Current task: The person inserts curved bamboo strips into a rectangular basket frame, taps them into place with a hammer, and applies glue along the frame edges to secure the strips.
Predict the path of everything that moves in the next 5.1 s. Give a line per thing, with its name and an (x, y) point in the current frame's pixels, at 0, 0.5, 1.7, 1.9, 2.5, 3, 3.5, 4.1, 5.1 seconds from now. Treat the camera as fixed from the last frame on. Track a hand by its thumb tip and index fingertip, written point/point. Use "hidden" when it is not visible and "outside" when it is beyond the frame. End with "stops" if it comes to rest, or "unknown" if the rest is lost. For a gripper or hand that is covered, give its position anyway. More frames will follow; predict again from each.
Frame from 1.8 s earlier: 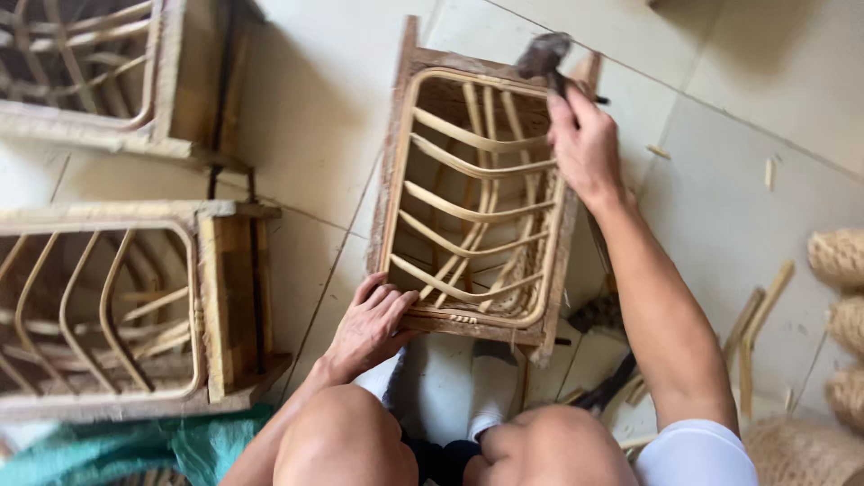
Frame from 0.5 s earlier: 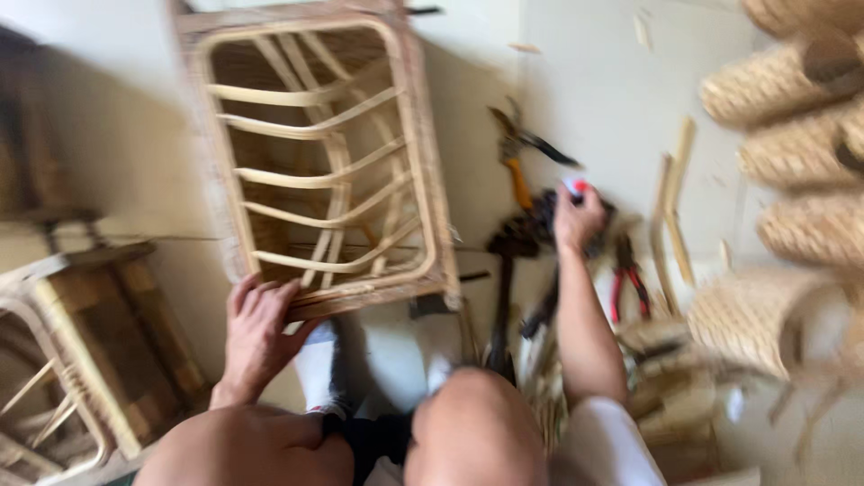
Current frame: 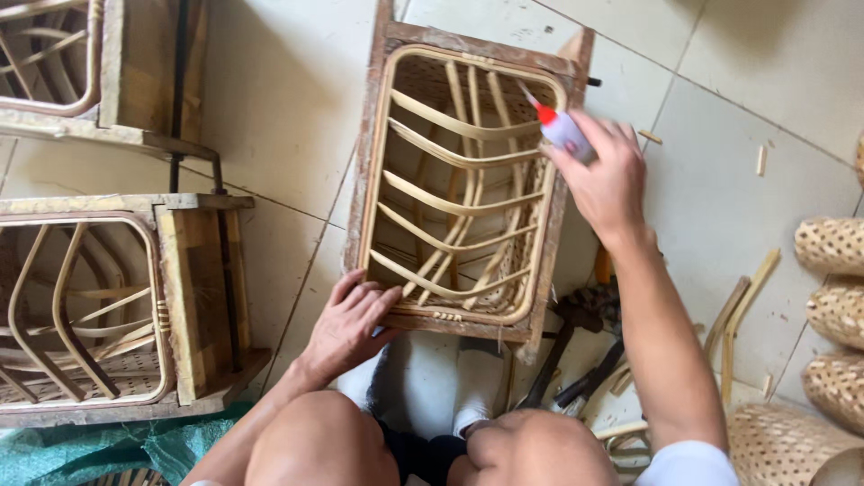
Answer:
small white glue bottle with red nozzle: (563, 131) (492, 68) (500, 61) (514, 74) (548, 88) (600, 95) (595, 100) (570, 184) (552, 254)
left hand: (396, 330)/(399, 288) (384, 338)/(389, 293) (386, 337)/(392, 290) (390, 338)/(394, 290) (393, 336)/(397, 288) (396, 335)/(400, 285) (397, 333)/(405, 284) (403, 314)/(390, 282) (393, 309)/(384, 288)
right hand: (553, 153)/(574, 120) (494, 87)/(502, 58) (510, 75)/(514, 55) (522, 86)/(526, 67) (556, 96)/(561, 83) (597, 107)/(609, 90) (599, 112)/(610, 99) (580, 176)/(564, 184) (559, 251)/(546, 257)

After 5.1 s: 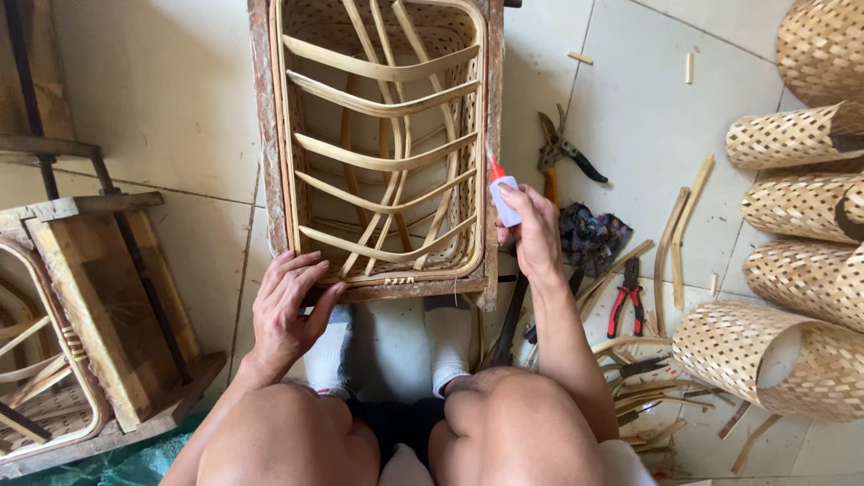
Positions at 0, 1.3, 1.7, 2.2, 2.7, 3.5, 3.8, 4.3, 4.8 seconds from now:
small white glue bottle with red nozzle: (505, 197) (506, 324) (514, 309) (506, 306) (477, 308) (405, 315) (387, 319) (362, 321) (353, 266)
left hand: (339, 283)/(324, 263) (318, 291)/(270, 262) (326, 309)/(272, 265) (324, 310)/(271, 265) (324, 313)/(275, 264) (321, 306)/(276, 254) stops
right hand: (511, 193)/(500, 201) (508, 320)/(499, 313) (508, 321)/(520, 291) (507, 317)/(508, 291) (481, 322)/(479, 296) (416, 329)/(408, 304) (394, 334)/(390, 310) (367, 335)/(364, 312) (364, 279)/(354, 251)

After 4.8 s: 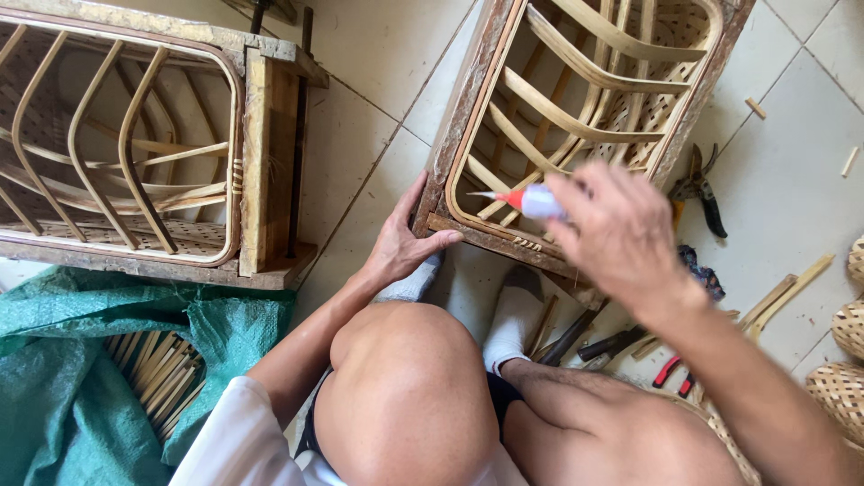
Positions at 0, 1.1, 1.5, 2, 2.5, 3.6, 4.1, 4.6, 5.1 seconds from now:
small white glue bottle with red nozzle: (539, 201) (483, 136) (528, 84) (518, 77) outside outside outside outside outside
left hand: (457, 238)/(423, 173) (452, 230)/(418, 176) (454, 231)/(419, 176) (455, 231)/(421, 175) (456, 226)/(422, 171) (462, 223)/(429, 167) stops
right hand: (542, 218)/(550, 187) (502, 129)/(492, 109) (531, 76)/(527, 65) (529, 58)/(526, 48) outside outside unknown

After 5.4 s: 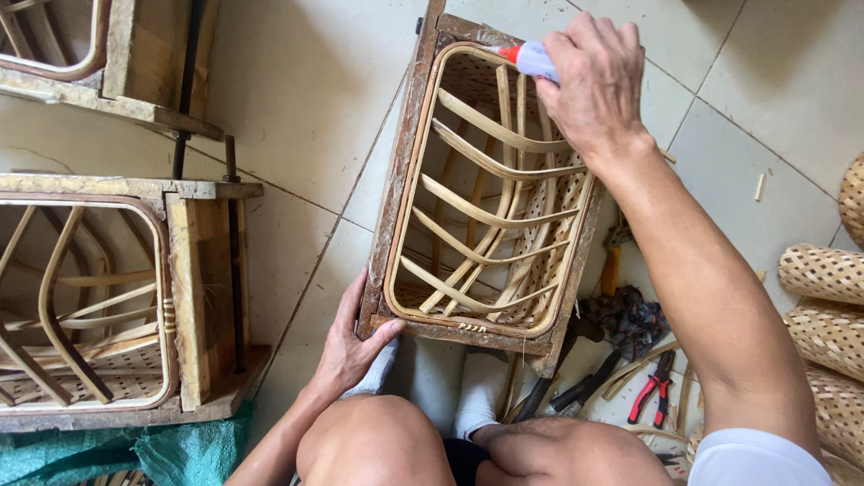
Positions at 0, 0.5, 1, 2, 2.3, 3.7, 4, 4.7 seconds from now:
small white glue bottle with red nozzle: (535, 59) (565, 74) (600, 81) (650, 144) (614, 189) (641, 110) (623, 100) (599, 97)
right hand: (551, 75)/(557, 60) (575, 91)/(583, 74) (606, 99)/(619, 82) (644, 155)/(638, 156) (627, 183)/(601, 180) (639, 126)/(658, 109) (628, 117)/(639, 99) (603, 114)/(613, 94)

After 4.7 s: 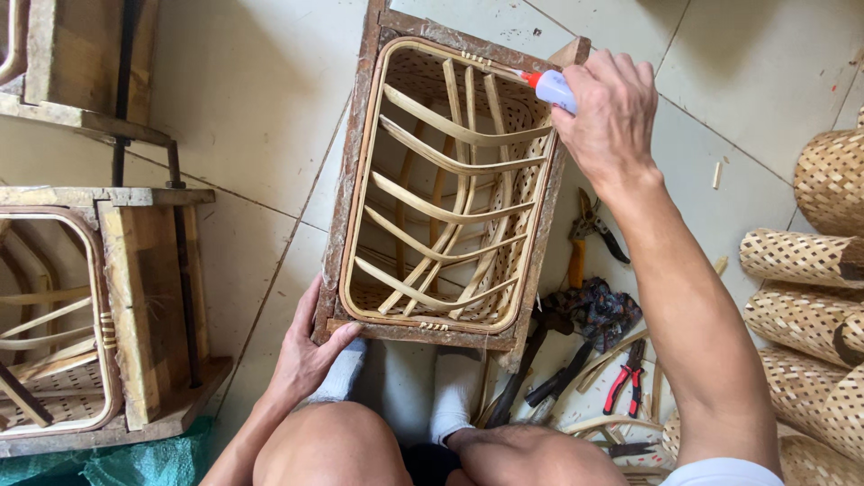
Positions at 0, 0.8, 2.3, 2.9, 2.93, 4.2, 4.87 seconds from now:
small white glue bottle with red nozzle: (553, 89) (518, 65) (538, 263) (534, 295) (534, 296) (535, 354) (540, 353)
right hand: (559, 107)/(567, 87) (525, 85)/(535, 64) (549, 257)/(530, 264) (545, 292)/(526, 295) (545, 291)/(527, 294) (535, 363)/(544, 337) (535, 363)/(547, 335)

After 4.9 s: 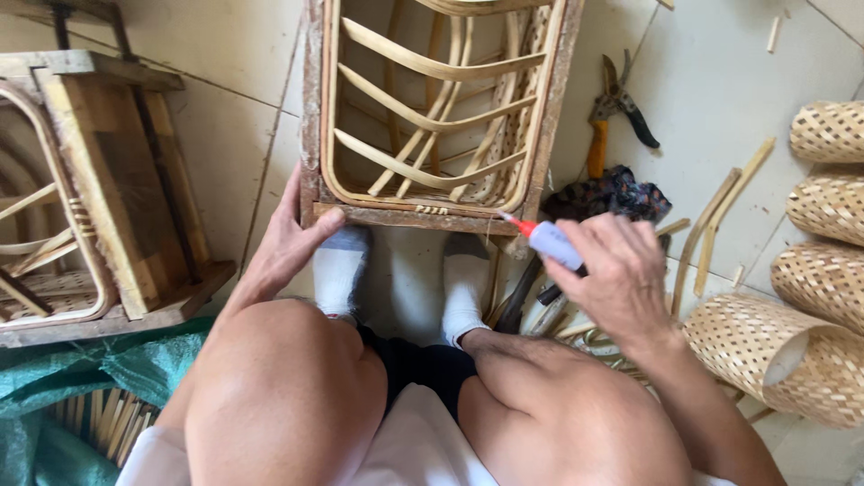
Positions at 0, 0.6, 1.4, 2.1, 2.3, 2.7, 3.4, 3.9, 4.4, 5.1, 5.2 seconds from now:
small white glue bottle with red nozzle: (552, 243) (508, 241) (474, 239) (412, 240) (408, 238) (407, 195) (336, 115) (369, 13) outside outside outside
left hand: (348, 216)/(309, 152) (347, 215)/(309, 153) (337, 212)/(314, 154) (330, 219)/(311, 160) (330, 220)/(311, 161) (327, 210)/(314, 165) (333, 206)/(310, 161) (338, 206)/(312, 159) (341, 201)/(314, 152) (352, 203)/(325, 155) (352, 203)/(324, 155)
right hand: (546, 255)/(560, 222) (512, 255)/(519, 231) (474, 254)/(482, 223) (419, 257)/(425, 233) (412, 255)/(416, 226) (414, 210)/(409, 171) (341, 98)/(325, 88) outside outside outside outside

